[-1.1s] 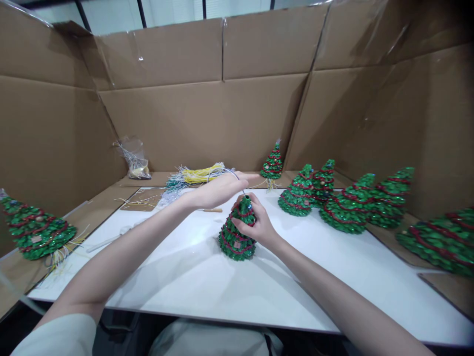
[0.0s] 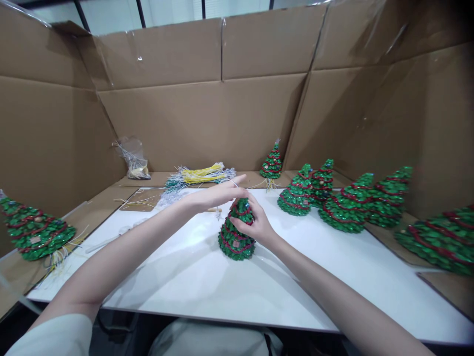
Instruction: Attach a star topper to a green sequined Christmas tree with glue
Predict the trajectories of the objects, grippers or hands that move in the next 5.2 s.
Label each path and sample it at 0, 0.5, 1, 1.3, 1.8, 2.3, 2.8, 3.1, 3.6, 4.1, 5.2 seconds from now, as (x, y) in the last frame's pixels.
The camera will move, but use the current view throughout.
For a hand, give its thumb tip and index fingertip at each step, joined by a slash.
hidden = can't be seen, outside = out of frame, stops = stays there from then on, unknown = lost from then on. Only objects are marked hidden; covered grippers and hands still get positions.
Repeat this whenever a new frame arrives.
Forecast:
green sequined Christmas tree: (237, 233) (237, 233) (238, 233) (238, 233) (238, 233) (238, 233) (237, 233) (238, 233) (239, 233) (246, 227) (238, 227)
clear star topper with wire: (218, 215) hidden hidden hidden hidden (247, 159) (245, 162) (248, 180) (245, 181) hidden hidden
left hand: (252, 194)/(260, 190) (241, 177)/(247, 169) (247, 175)/(252, 182) (250, 185)/(261, 182) (241, 173)/(249, 172) (256, 188)/(260, 183) (255, 176)/(261, 180) (255, 195)/(257, 196) (252, 169)/(254, 177) (266, 176)/(263, 183) (256, 176)/(244, 191)
right hand: (232, 217)/(233, 209) (232, 217)/(235, 214) (232, 217)/(235, 211) (232, 217)/(235, 211) (232, 217)/(235, 213) (232, 217)/(234, 210) (231, 217)/(234, 212) (231, 216)/(232, 200) (233, 214)/(236, 211) (238, 207)/(241, 205) (231, 205)/(236, 204)

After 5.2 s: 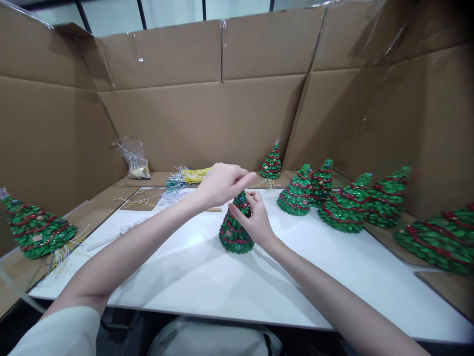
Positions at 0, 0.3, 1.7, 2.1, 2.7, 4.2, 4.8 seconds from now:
green sequined Christmas tree: (237, 226) (237, 225) (233, 226) (233, 226) (230, 224) (228, 229) (224, 240)
clear star topper with wire: hidden hidden (236, 183) (237, 184) (236, 184) (230, 185) (225, 192)
white hot glue gun: (126, 230) (126, 230) (126, 230) (126, 230) (126, 230) (177, 202) (176, 207)
left hand: (255, 175)/(244, 191) (246, 181)/(248, 184) (236, 181)/(245, 179) (225, 229)/(240, 228) unknown
right hand: (231, 204)/(235, 204) (236, 207)/(235, 201) (237, 184)/(235, 187) (237, 184)/(233, 185) (240, 182)/(231, 185) (231, 176)/(227, 185) (227, 183)/(221, 194)

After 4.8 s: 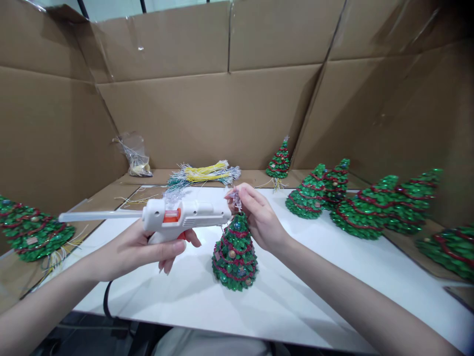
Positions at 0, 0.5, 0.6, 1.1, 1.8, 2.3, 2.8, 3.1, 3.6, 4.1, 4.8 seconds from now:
clear star topper with wire: (236, 198) (236, 199) (236, 199) (235, 199) (236, 199) (237, 199) (238, 197) (239, 197) (241, 198) (244, 200) (247, 202)
left hand: (187, 241)/(195, 243) (191, 242)/(194, 247) (192, 242)/(193, 248) (192, 243)/(188, 253) (190, 245)/(184, 256) (187, 244)/(181, 256) (186, 243)/(180, 256) (185, 243)/(179, 255) (186, 241)/(180, 254) (187, 241)/(180, 254) (189, 239)/(183, 250)
right hand: (239, 187)/(231, 199) (238, 188)/(230, 200) (238, 188)/(230, 200) (237, 189)/(229, 200) (239, 189)/(232, 203) (240, 189)/(232, 201) (242, 190)/(232, 199) (243, 191)/(232, 199) (246, 192)/(235, 198) (250, 194)/(240, 198) (253, 198)/(244, 201)

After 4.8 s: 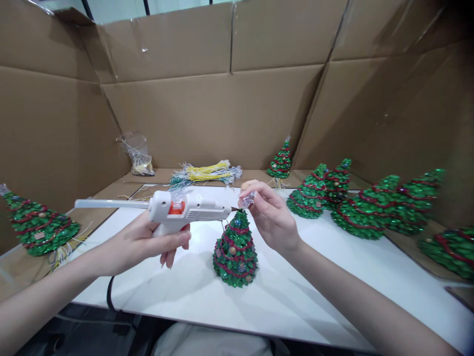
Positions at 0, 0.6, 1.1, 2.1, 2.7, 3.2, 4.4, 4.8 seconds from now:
clear star topper with wire: (247, 199) (248, 199) (248, 199) (243, 197) (235, 197) (235, 198) (241, 199) (240, 200)
white hot glue gun: (184, 208) (184, 208) (183, 208) (182, 210) (185, 211) (186, 211) (158, 217) (142, 216)
left hand: (191, 234)/(185, 245) (191, 235)/(184, 245) (188, 235)/(182, 248) (189, 238)/(180, 251) (192, 237)/(184, 247) (193, 236)/(186, 245) (169, 244)/(168, 251) (155, 240)/(159, 246)
right hand: (254, 195)/(245, 198) (253, 195)/(244, 199) (253, 194)/(244, 198) (248, 190)/(238, 197) (238, 190)/(229, 198) (238, 190)/(229, 197) (243, 193)/(235, 198) (242, 197)/(235, 202)

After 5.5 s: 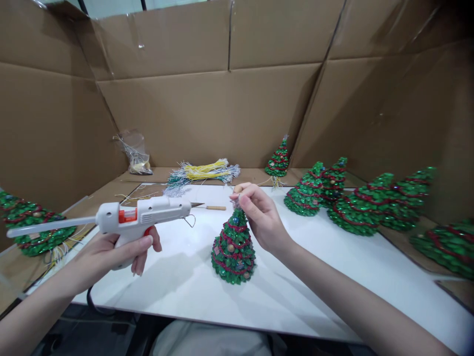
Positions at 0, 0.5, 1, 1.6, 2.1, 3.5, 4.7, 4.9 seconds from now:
green sequined Christmas tree: (234, 249) (234, 249) (234, 249) (234, 249) (234, 249) (233, 236) (236, 231) (236, 231)
clear star topper with wire: (238, 199) (239, 199) (239, 202) (239, 202) (239, 202) (239, 190) (239, 186) (240, 186)
white hot glue gun: (137, 216) (136, 216) (137, 223) (144, 225) (152, 227) (143, 239) stops
left hand: (151, 237)/(154, 244) (151, 234)/(152, 245) (153, 236)/(156, 241) (156, 236)/(161, 240) (160, 238)/(161, 236) unknown
right hand: (241, 197)/(240, 207) (241, 199)/(241, 209) (252, 183)/(233, 198) (242, 195)/(227, 205) (243, 195)/(226, 208) (229, 209)/(224, 206) (244, 178)/(228, 181) (244, 179)/(230, 180)

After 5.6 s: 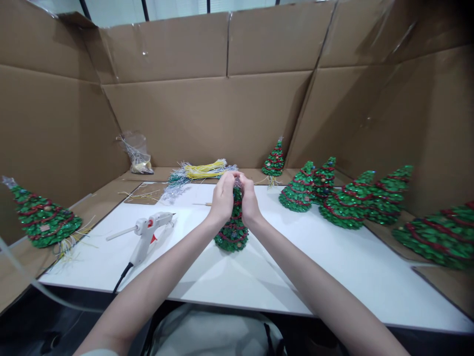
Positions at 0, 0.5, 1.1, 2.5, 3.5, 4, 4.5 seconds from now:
left hand: (231, 174)/(244, 178) (230, 174)/(243, 178) (229, 174)/(241, 177) (229, 176)/(239, 177) (230, 176)/(239, 177) (225, 177)/(234, 174) (221, 208)/(220, 192)
right hand: (241, 175)/(230, 178) (239, 174)/(229, 180) (239, 174)/(228, 180) (238, 172)/(228, 177) (239, 175)/(230, 177) (238, 172)/(225, 180) (255, 165)/(239, 183)

